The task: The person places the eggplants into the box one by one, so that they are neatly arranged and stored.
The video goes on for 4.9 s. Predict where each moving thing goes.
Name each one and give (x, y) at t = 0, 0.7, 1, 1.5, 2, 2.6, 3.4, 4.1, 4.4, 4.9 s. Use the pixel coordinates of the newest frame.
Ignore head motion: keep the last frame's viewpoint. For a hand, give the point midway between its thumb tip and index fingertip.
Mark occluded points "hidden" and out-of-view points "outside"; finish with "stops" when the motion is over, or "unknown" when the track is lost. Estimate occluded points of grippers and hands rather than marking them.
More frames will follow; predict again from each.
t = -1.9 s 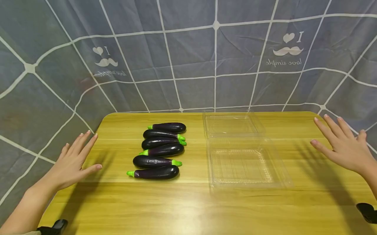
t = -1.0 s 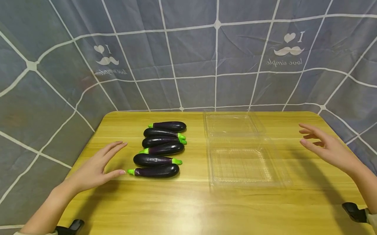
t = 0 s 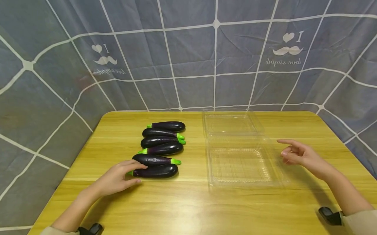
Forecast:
dark purple eggplant with green stem: (154, 172) (155, 172) (155, 172) (156, 175) (159, 176) (166, 174) (173, 170) (180, 162) (184, 159) (196, 155)
left hand: (142, 175) (142, 176) (141, 177) (143, 177) (146, 178) (153, 177) (159, 173) (166, 165) (170, 162) (181, 157)

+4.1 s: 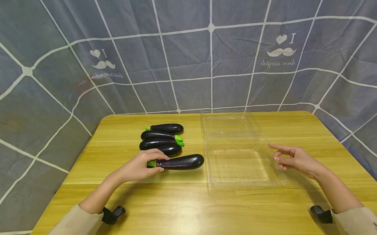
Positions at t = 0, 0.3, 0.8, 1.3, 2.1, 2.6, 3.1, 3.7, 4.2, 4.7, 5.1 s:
dark purple eggplant with green stem: (178, 163) (183, 160) (194, 156) (208, 153) (232, 154) (239, 152) (238, 150) stops
left hand: (164, 166) (169, 163) (180, 158) (193, 154) (217, 154) (226, 153) (227, 151) (226, 151) (225, 149) (223, 140) (210, 134)

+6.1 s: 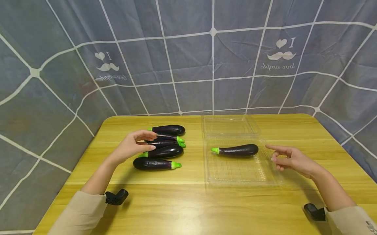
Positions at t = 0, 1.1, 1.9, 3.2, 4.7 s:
dark purple eggplant with green stem: (155, 164) (155, 164) (155, 164) (154, 161) (167, 152)
left hand: (153, 142) (138, 159) (139, 162) (137, 161) (150, 151)

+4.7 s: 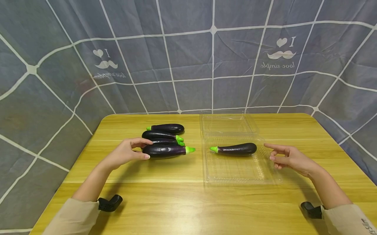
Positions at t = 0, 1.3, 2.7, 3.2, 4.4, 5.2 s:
dark purple eggplant with green stem: (166, 151) (197, 149) (226, 157) (234, 157) stops
left hand: (150, 150) (181, 148) (213, 155) (222, 156) (223, 157) (218, 145)

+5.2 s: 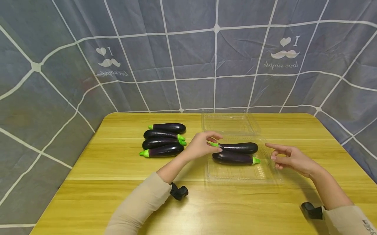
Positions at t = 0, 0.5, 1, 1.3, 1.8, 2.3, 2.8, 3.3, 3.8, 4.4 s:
left hand: (220, 145) (199, 139) (175, 139) (162, 142) (149, 146) (145, 152) (143, 154) (144, 155) (145, 157) (146, 156)

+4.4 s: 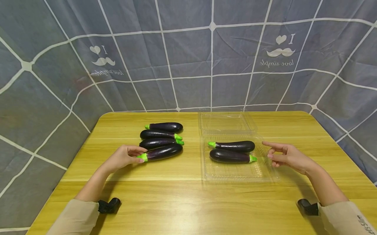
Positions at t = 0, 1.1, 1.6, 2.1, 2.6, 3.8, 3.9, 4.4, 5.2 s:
dark purple eggplant with green stem: (162, 153) (162, 155) (165, 154) (171, 151) (178, 151) (198, 154) (200, 155) (211, 159) (227, 165)
left hand: (143, 156) (143, 159) (145, 157) (150, 155) (157, 153) (178, 154) (179, 154) (191, 156) (211, 163)

